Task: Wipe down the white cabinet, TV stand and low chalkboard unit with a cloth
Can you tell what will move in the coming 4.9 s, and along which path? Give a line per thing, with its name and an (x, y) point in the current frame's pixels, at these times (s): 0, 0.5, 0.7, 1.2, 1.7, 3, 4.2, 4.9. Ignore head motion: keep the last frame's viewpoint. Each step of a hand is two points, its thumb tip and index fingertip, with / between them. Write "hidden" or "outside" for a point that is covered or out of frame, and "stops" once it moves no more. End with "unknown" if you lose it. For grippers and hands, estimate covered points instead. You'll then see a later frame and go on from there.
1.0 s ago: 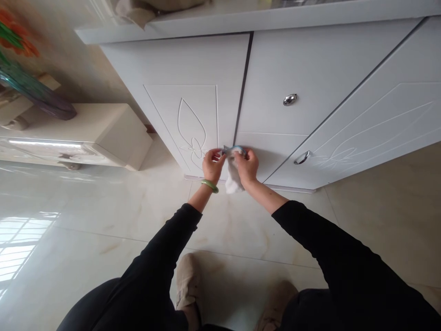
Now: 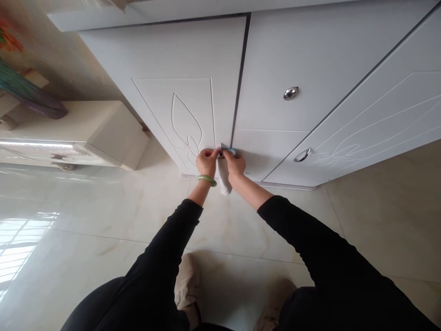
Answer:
left hand: (219, 147)/(214, 156) (220, 147)/(216, 159) (220, 145)/(215, 160) (220, 151)/(216, 163) (221, 148)/(215, 161) (219, 150)/(213, 161) (220, 147)/(214, 158) (210, 149)/(215, 161)
right hand: (223, 149)/(228, 155) (222, 148)/(226, 155) (223, 148)/(226, 155) (223, 152)/(224, 159) (223, 148)/(223, 156) (224, 149)/(225, 157) (226, 146)/(226, 152) (233, 154)/(235, 160)

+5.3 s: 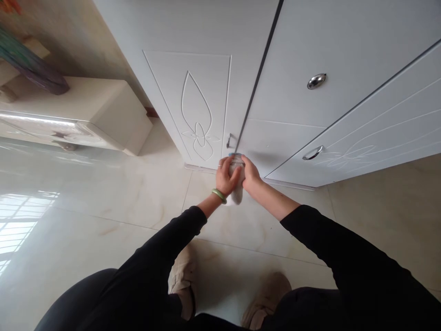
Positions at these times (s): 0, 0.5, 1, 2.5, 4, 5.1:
white cloth with blue trim: (236, 177) (231, 147) (231, 162) (223, 163) (223, 140) (240, 94)
left hand: (239, 167)/(236, 156) (232, 150)/(226, 144) (233, 156)/(229, 156) (223, 167)/(226, 167) (219, 143)/(228, 140) (250, 102)/(268, 79)
right hand: (241, 156)/(237, 161) (237, 135)/(232, 139) (234, 149)/(229, 154) (225, 147)/(229, 157) (246, 157)/(245, 159) (245, 133)/(243, 136)

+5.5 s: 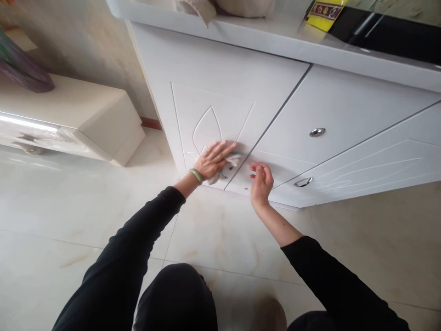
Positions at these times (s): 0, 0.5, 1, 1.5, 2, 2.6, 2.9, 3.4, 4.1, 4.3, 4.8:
white cloth with blue trim: (224, 165) (214, 157) (222, 157) (220, 161) (209, 157) (219, 144) (208, 152) (203, 150) (204, 147) (207, 159) (203, 148)
left hand: (224, 161)/(231, 155) (211, 156)/(217, 152) (221, 163)/(223, 158) (217, 167)/(220, 163) (206, 161)/(210, 157) (214, 154)/(219, 149) (203, 157)/(207, 154) (199, 159)/(204, 153) (199, 157)/(204, 150) (201, 160)/(207, 154) (198, 153)/(204, 146)
right hand: (260, 165)/(252, 166) (236, 167)/(235, 168) stops

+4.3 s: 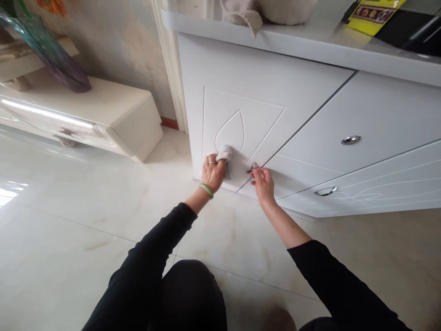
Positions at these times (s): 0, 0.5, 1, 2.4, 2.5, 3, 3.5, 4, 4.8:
white cloth with blue trim: (224, 158) (221, 147) (226, 154) (194, 71) (199, 91) (198, 138) (204, 159) (231, 102) (246, 149)
left hand: (218, 159)/(225, 154) (217, 152)/(223, 145) (223, 156)/(229, 154) (198, 94)/(197, 82) (203, 101)/(200, 86) (195, 139)/(197, 129) (210, 160)/(209, 158) (241, 124)/(242, 113) (256, 170)/(255, 155)
right hand: (253, 166)/(254, 170) (254, 167)/(255, 170) (257, 166)/(257, 171) (257, 165)/(257, 168) (259, 165)/(259, 169) (257, 167)/(258, 171) (259, 164)/(258, 168) (266, 163)/(266, 166) (270, 165)/(266, 169)

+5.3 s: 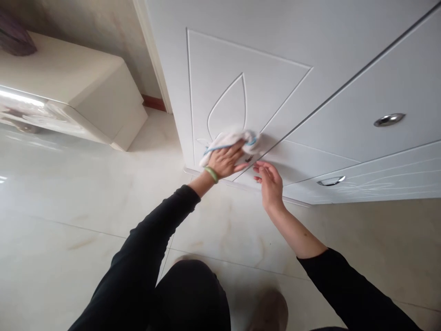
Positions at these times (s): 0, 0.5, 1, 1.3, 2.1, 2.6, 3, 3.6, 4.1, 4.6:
white cloth with blue trim: (230, 144) (212, 135) (194, 112) (192, 135) (190, 140) (199, 132) (198, 176) (210, 195) (192, 136) (198, 165)
left hand: (247, 168)/(242, 152) (229, 149)/(222, 138) (217, 144)/(207, 128) (214, 151)/(202, 136) (211, 151)/(199, 138) (228, 146)/(220, 137) (204, 181)/(208, 174) (221, 207)/(212, 186) (199, 137)/(192, 130) (188, 159)/(181, 157)
right hand: (260, 166)/(258, 165) (255, 163)/(253, 164) (257, 166)/(257, 167) (259, 165)/(259, 167) (260, 164)/(259, 166) (263, 166)/(261, 168) (238, 185)/(239, 183) (215, 182)/(205, 183) (232, 179)/(223, 181) (242, 187)/(232, 190)

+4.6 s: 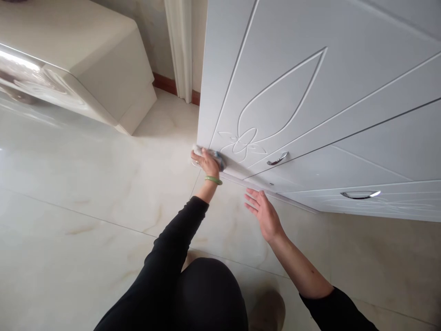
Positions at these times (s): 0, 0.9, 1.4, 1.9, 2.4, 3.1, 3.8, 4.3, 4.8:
white cloth with blue trim: (209, 157) (235, 165) (250, 155) (270, 131) (271, 144) (244, 192) (292, 156) (255, 173) (260, 171)
left hand: (199, 150)/(191, 147) (242, 171)/(249, 165) (253, 163)/(260, 157) (278, 142)/(284, 126) (274, 150)/(283, 136) (249, 179)/(249, 177) (251, 181)/(250, 169) (242, 181)/(244, 176) (236, 182)/(237, 178)
right hand: (262, 188)/(247, 189) (263, 186)/(251, 188) (263, 185)/(252, 187) (262, 185)/(253, 187) (270, 183)/(262, 183) (263, 188)/(266, 179) (292, 154)/(282, 146) (257, 178)/(255, 167) (266, 172)/(264, 164)

